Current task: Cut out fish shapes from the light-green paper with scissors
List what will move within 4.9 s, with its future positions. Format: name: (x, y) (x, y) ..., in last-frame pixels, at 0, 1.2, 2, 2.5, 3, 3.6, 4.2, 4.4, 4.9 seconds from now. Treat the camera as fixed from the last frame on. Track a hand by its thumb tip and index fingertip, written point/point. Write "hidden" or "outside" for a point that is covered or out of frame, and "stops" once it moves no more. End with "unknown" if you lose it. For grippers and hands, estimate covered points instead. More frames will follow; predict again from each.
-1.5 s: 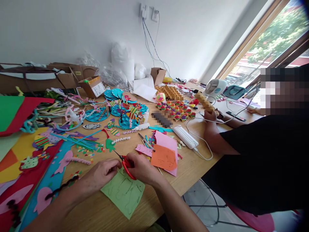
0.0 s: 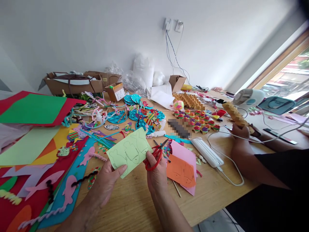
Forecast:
red-handled scissors: (157, 155) (139, 185) stops
light-green paper with fish drawings: (129, 152) hidden (118, 150) (117, 152) (118, 153) (121, 155) (120, 157) (120, 157) (122, 160)
right hand: (148, 150)/(151, 155) (133, 179)/(139, 191) (133, 180)/(139, 192) (132, 179)/(138, 192) (132, 182)/(136, 193) (130, 177)/(134, 193) (130, 179)/(136, 193) (129, 179)/(134, 193) (130, 176)/(133, 192)

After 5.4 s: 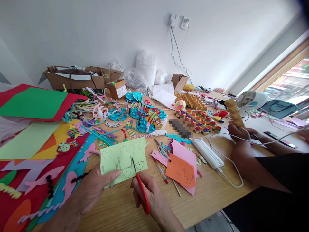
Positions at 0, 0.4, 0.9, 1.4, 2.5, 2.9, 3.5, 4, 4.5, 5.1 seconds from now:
red-handled scissors: (140, 182) (139, 182) (140, 183) (152, 197) (142, 182) (141, 182) (140, 182) (140, 183) (139, 182) (141, 180)
light-green paper with fish drawings: (124, 160) (124, 161) (123, 162) (118, 158) (124, 166) (124, 167) (125, 168) (125, 175) (124, 180) (119, 180)
left hand: (124, 167)/(125, 154) (124, 167)/(125, 153) (123, 169)/(125, 154) (118, 164)/(118, 153) (123, 173)/(124, 154) (124, 173)/(127, 157) (124, 174)/(126, 160) (125, 182)/(128, 172) (127, 187)/(129, 173) (124, 184)/(127, 170)
right hand: (131, 174)/(133, 191) (131, 175)/(133, 192) (133, 176)/(129, 192) (140, 190)/(147, 208) (134, 176)/(131, 194) (134, 174)/(130, 194) (135, 174)/(134, 193) (133, 176)/(134, 196) (132, 175)/(134, 192) (136, 171)/(136, 187)

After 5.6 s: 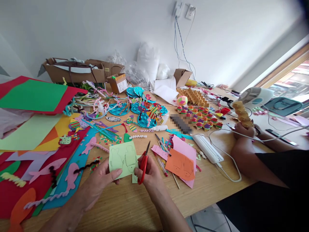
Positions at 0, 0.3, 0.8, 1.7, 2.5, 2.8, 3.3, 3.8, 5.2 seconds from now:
red-handled scissors: (144, 163) (143, 160) (132, 183) (130, 181) stops
light-green paper with fish drawings: (123, 159) (121, 154) (116, 143) (117, 147) (119, 150) (119, 150) (120, 151) (120, 153) (120, 155)
left hand: (125, 169)/(127, 158) (121, 164)/(122, 156) (117, 152)/(118, 142) (119, 153)/(119, 143) (122, 157)/(122, 144) (120, 155)/(122, 147) (121, 156)/(124, 144) (122, 157)/(124, 146) (123, 158)/(126, 149)
right hand: (132, 170)/(137, 164) (135, 164)/(138, 160) (127, 178)/(130, 190) (121, 172)/(128, 187) (123, 172)/(126, 188) stops

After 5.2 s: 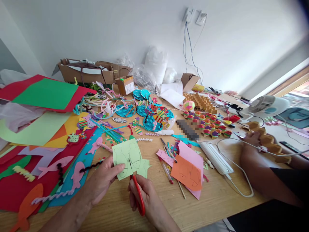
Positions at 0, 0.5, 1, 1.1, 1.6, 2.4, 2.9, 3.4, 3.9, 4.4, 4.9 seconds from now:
red-handled scissors: (136, 185) (136, 186) (135, 189) (135, 190) (135, 192) (135, 189) (135, 188) (136, 188) (138, 188) (141, 187) (161, 186)
light-green paper with fish drawings: (127, 158) (126, 161) (124, 163) (124, 163) (125, 164) (126, 166) (126, 170) (127, 174) (125, 181) (123, 185) (125, 181)
left hand: (130, 162)/(132, 152) (128, 164)/(131, 155) (125, 158)/(128, 155) (126, 159)/(128, 157) (127, 164)/(129, 157) (130, 166)/(132, 164) (132, 169)/(133, 169) (134, 173)/(136, 173) (137, 181)/(135, 182) (134, 180)/(130, 185) (128, 178)/(129, 174)
right hand: (131, 177)/(130, 193) (131, 178)/(131, 195) (129, 181)/(130, 199) (130, 182)/(129, 200) (132, 185)/(129, 202) (130, 180)/(130, 198) (129, 182)/(130, 198) (130, 181)/(132, 199) (132, 180)/(132, 198) (136, 179)/(135, 195) (156, 188)/(163, 191)

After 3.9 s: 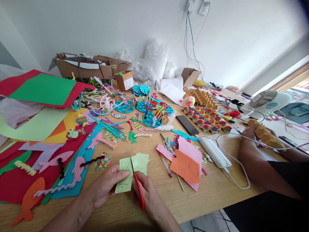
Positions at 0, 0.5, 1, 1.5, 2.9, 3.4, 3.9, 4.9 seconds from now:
red-handled scissors: (137, 181) (141, 180) (160, 179) (181, 172) (145, 152) (127, 168) (132, 161) (129, 164)
light-green paper with fish drawings: (125, 175) (123, 178) (125, 174) (125, 170) (135, 166) (110, 152) (105, 147) (89, 140)
light-green fish paper piece with pointed corner: (143, 164) (143, 164) (143, 164) (143, 164) (143, 164) (142, 160) (137, 174) (130, 168)
left hand: (136, 174)/(135, 175) (133, 173)/(130, 179) (128, 172)/(129, 168) (127, 169)/(128, 160) (138, 163)/(139, 159) (116, 153)/(106, 151) (109, 147)/(103, 143) (93, 140)/(87, 138)
right hand: (131, 173)/(132, 190) (135, 172)/(135, 188) (155, 181)/(163, 184) (178, 175)/(179, 175) (148, 161)/(146, 156) (133, 169)/(130, 166) (139, 164)/(136, 159) (135, 167)/(131, 162)

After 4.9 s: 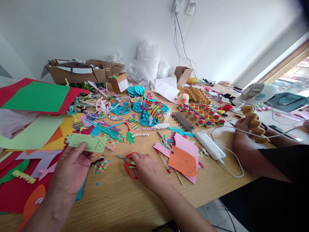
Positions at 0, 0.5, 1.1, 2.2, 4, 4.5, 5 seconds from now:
red-handled scissors: (128, 164) (145, 158) (150, 156) (144, 147) (150, 133) (141, 127) (133, 153)
light-green paper with fish drawings: (87, 143) (84, 146) (103, 147) (123, 148) hidden (108, 130) (98, 130)
light-green fish paper piece with pointed corner: (129, 167) (142, 162) (158, 161) stops
left hand: (91, 143)/(85, 141) (89, 147)/(83, 146) (105, 147)/(99, 148) (120, 161)/(121, 156) unknown
right hand: (134, 166)/(130, 162) (150, 160)/(146, 157) (140, 157)/(142, 156) (132, 154)/(138, 148) (136, 134)/(141, 132) (125, 129)/(135, 126) (124, 148)/(130, 154)

